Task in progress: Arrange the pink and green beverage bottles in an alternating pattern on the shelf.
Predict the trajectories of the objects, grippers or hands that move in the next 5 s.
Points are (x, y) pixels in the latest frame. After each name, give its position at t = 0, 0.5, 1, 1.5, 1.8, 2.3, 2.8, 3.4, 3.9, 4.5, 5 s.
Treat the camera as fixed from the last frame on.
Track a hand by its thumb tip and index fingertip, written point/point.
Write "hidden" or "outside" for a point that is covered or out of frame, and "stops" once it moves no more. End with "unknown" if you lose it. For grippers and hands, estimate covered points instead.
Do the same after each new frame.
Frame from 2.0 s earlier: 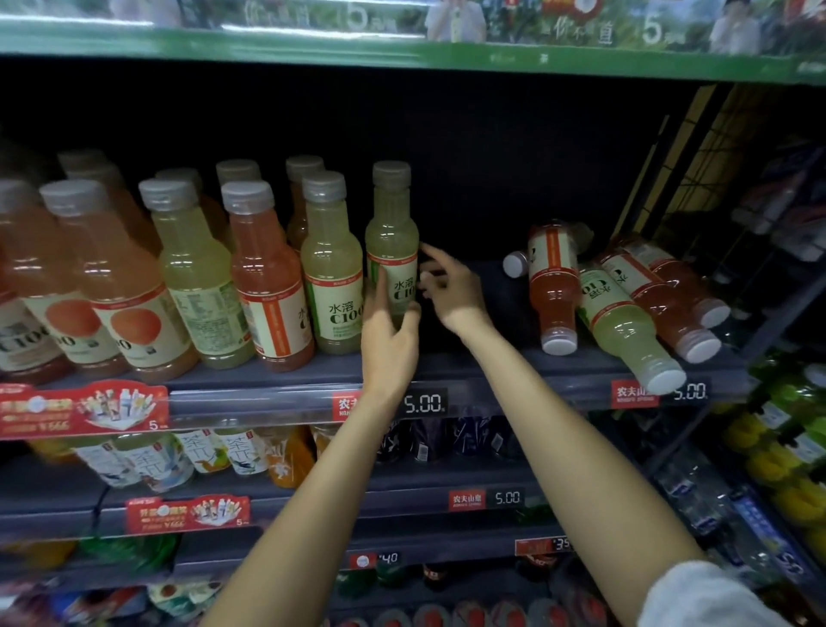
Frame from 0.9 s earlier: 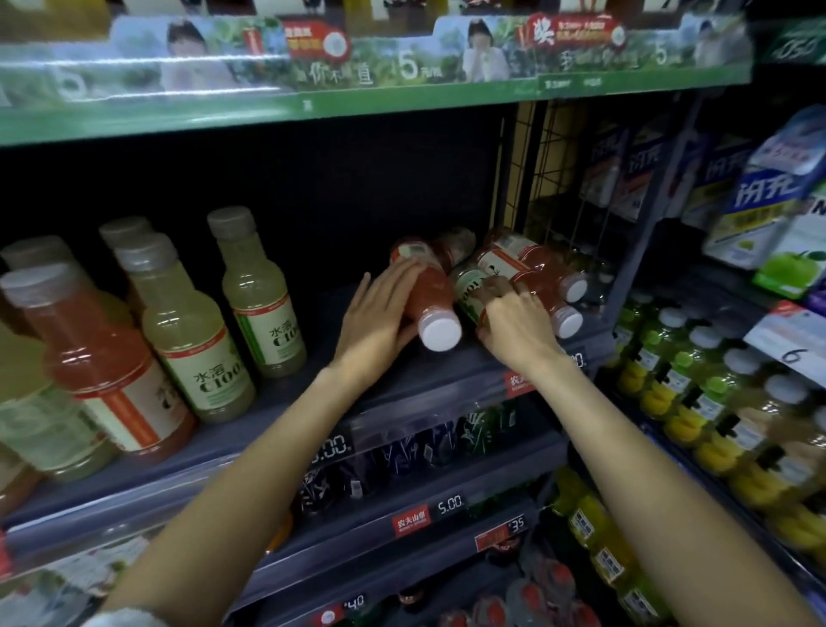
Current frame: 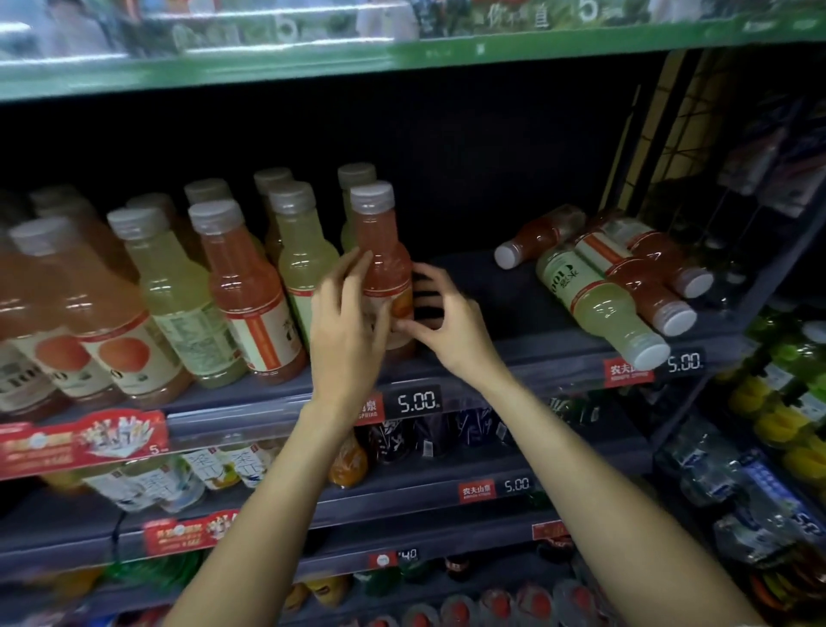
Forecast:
pink drink bottle: (542, 235) (542, 235) (542, 235) (553, 235) (516, 258) (473, 262) (410, 228) (413, 203) stops
green drink bottle: (596, 304) (596, 304) (596, 304) (596, 304) (596, 304) (596, 304) (596, 304) (627, 302) (584, 249) (458, 259) (441, 245)
left hand: (380, 298)/(358, 253) (467, 298)/(472, 269) (514, 269)/(507, 239) (521, 290)/(527, 254) (508, 306)/(509, 275) (467, 228)/(468, 186) (380, 271)/(384, 234) (575, 319)/(612, 265) (581, 291)/(543, 239) (416, 290)/(394, 250) (406, 292)/(387, 249)
right hand: (392, 322)/(411, 267) (516, 309)/(521, 284) (592, 295)/(606, 267) (593, 296)/(611, 270) (585, 293)/(597, 268) (439, 295)/(480, 243) (411, 273)/(432, 245) (632, 342)/(654, 285) (576, 278)/(600, 238) (443, 315)/(493, 239) (449, 315)/(472, 248)

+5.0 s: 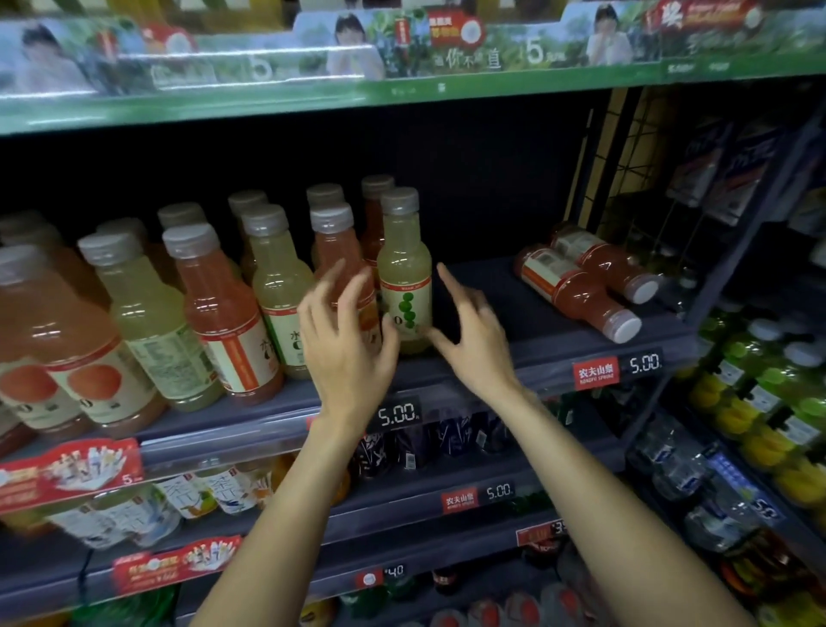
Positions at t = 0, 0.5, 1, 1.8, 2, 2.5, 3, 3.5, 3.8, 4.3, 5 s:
pink drink bottle: (576, 292) (577, 290) (525, 253) (462, 237) (465, 226) (465, 226) (465, 226) (465, 226) (472, 233) (540, 234) (597, 221)
pink drink bottle: (604, 262) (604, 262) (604, 262) (604, 262) (587, 250) (596, 262) (511, 266) (519, 259) (527, 263) (624, 253) (631, 243)
left hand: (383, 308)/(363, 267) (530, 323)/(553, 266) (539, 277)/(490, 235) (410, 312)/(420, 251) (411, 309)/(423, 250) (540, 311)/(532, 242) (528, 286)/(477, 227) (498, 246)/(449, 211) (486, 254)/(438, 231) (548, 259)/(519, 221) (586, 264)/(575, 231)
right hand: (425, 328)/(444, 263) (580, 334)/(597, 301) (517, 310)/(538, 249) (458, 285)/(483, 223) (557, 286)/(559, 250) (593, 284)/(612, 243) (525, 291)/(538, 238) (501, 304)/(540, 251) (509, 301)/(546, 255) (604, 285)/(649, 249) (624, 286)/(652, 256)

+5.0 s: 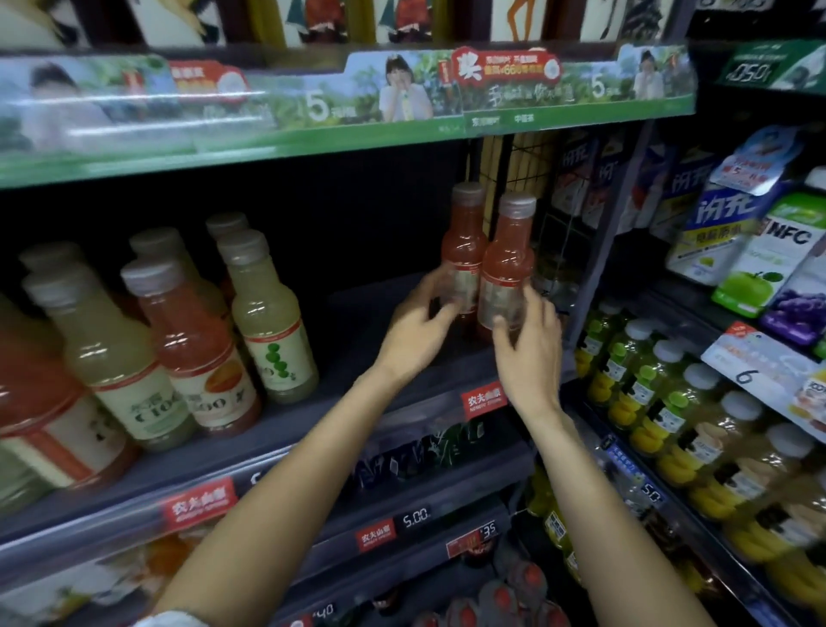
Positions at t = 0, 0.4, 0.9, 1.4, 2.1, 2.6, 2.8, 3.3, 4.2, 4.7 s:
pink drink bottle: (203, 356) (203, 356) (203, 356) (203, 356) (197, 341) (253, 348) (359, 320) (422, 269) (417, 275) (417, 275)
pink drink bottle: (226, 239) (226, 239) (226, 239) (234, 287) (269, 333) (327, 330) (428, 308) (480, 292) stops
green drink bottle: (271, 321) (271, 321) (260, 320) (210, 283) (210, 283) (210, 283) (210, 283) (210, 283) (210, 283) (240, 330)
pink drink bottle: (463, 255) (446, 259) stops
green drink bottle: (116, 362) (116, 362) (116, 362) (116, 362) (116, 362) (116, 362) (116, 362) (116, 362) (116, 362) (153, 342)
left hand: (460, 296)/(450, 261) (222, 369)/(179, 336) (217, 351)/(133, 310) (218, 358)/(137, 314) (238, 379)/(141, 315) (302, 373)/(216, 301) (397, 354)/(333, 277) (443, 298)/(408, 245) (215, 363)/(191, 335) (193, 360)/(81, 299)
right hand: (500, 313)/(524, 281) (296, 370)/(302, 309) (297, 350)/(313, 278) (254, 292)/(228, 249) (273, 336)/(271, 281) (306, 361)/(346, 284) (402, 337)/(451, 272) (458, 314)/(504, 259) (326, 340)/(345, 286) (286, 350)/(314, 274)

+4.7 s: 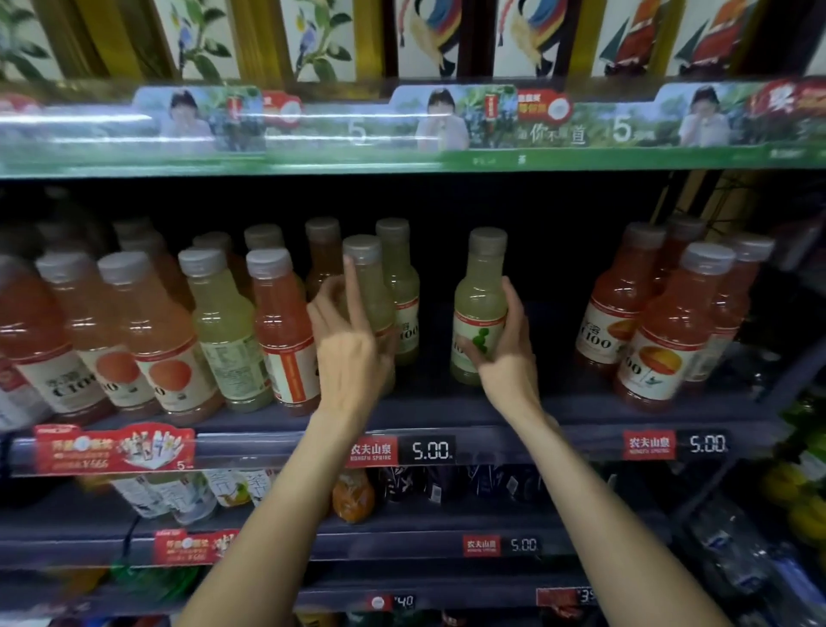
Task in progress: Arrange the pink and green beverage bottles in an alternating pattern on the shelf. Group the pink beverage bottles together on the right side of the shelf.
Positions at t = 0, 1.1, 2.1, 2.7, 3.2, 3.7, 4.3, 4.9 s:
pink drink bottle: (672, 330) (672, 330) (672, 330) (672, 330) (672, 330) (672, 330) (684, 321) (700, 327)
green drink bottle: (480, 310) (519, 282) (518, 273) stops
green drink bottle: (370, 308) (479, 307) stops
pink drink bottle: (287, 334) (287, 334) (282, 325) (370, 334) (622, 332) (615, 324) (619, 320) (634, 307)
green drink bottle: (228, 334) (228, 334) (217, 323) (306, 321) (432, 308) stops
left hand: (389, 331)/(338, 264) (509, 321)/(451, 266) (239, 354)/(182, 318) (323, 353)/(282, 300) (451, 320)/(410, 274) (628, 352)/(587, 299) (627, 339)/(609, 299) (671, 330)/(583, 289)
right hand: (460, 341)/(503, 278) (518, 291)/(543, 263) (256, 377)/(304, 297) (343, 378)/(393, 307) (563, 362)/(665, 321) (598, 362)/(665, 307) (646, 354)/(727, 309) (673, 364)/(754, 312)

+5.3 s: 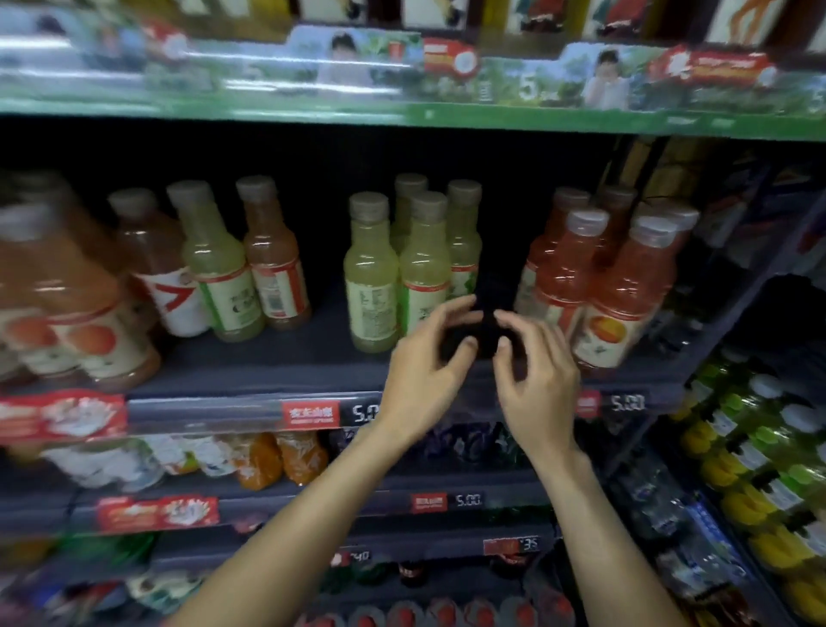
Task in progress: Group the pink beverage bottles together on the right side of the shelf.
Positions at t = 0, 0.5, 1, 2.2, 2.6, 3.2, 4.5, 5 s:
green drink bottle: (221, 266) (210, 255) (222, 257) (468, 287) (455, 294) (450, 300) stops
peach-pink drink bottle: (275, 256) (275, 256) (275, 256) (275, 256) (275, 256) (258, 250) (241, 200) (241, 200)
peach-pink drink bottle: (80, 304) (80, 304) (80, 304) (80, 304) (80, 304) (71, 287) (197, 287) (235, 281)
left hand: (473, 339)/(475, 295) (218, 274)/(173, 222) (239, 290)/(177, 206) (373, 296)/(337, 246) (375, 304)/(340, 252) (106, 319)/(2, 282) (219, 308)/(164, 245) (121, 283)/(100, 239)
right hand: (509, 334)/(501, 314) (270, 309)/(287, 252) (227, 319)/(249, 250) (439, 313)/(501, 267) (431, 330)/(493, 286) (242, 295)/(277, 233) (269, 282)/(296, 243) (214, 325)/(260, 245)

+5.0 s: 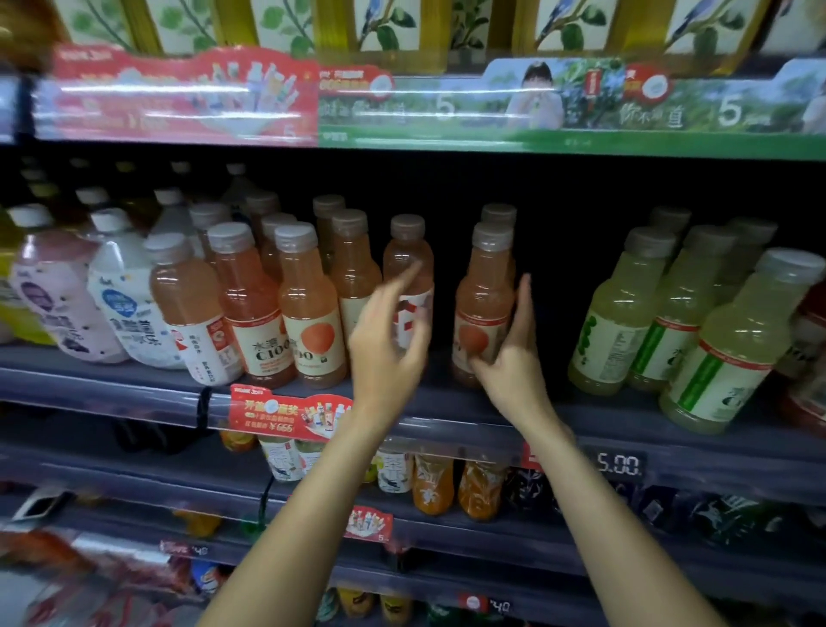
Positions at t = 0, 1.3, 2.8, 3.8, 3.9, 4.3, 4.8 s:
peach-pink drink bottle: (310, 308) (396, 312) hidden hidden hidden (409, 313) (409, 313)
pink drink bottle: (252, 308) (296, 301) outside outside outside outside hidden
left hand: (420, 304)/(414, 263) (315, 329)/(268, 272) outside outside outside (688, 453)/(699, 407) (402, 338)/(371, 293)
right hand: (458, 349)/(523, 275) (371, 345)/(425, 279) outside outside outside (782, 432)/(758, 408) (451, 347)/(498, 286)

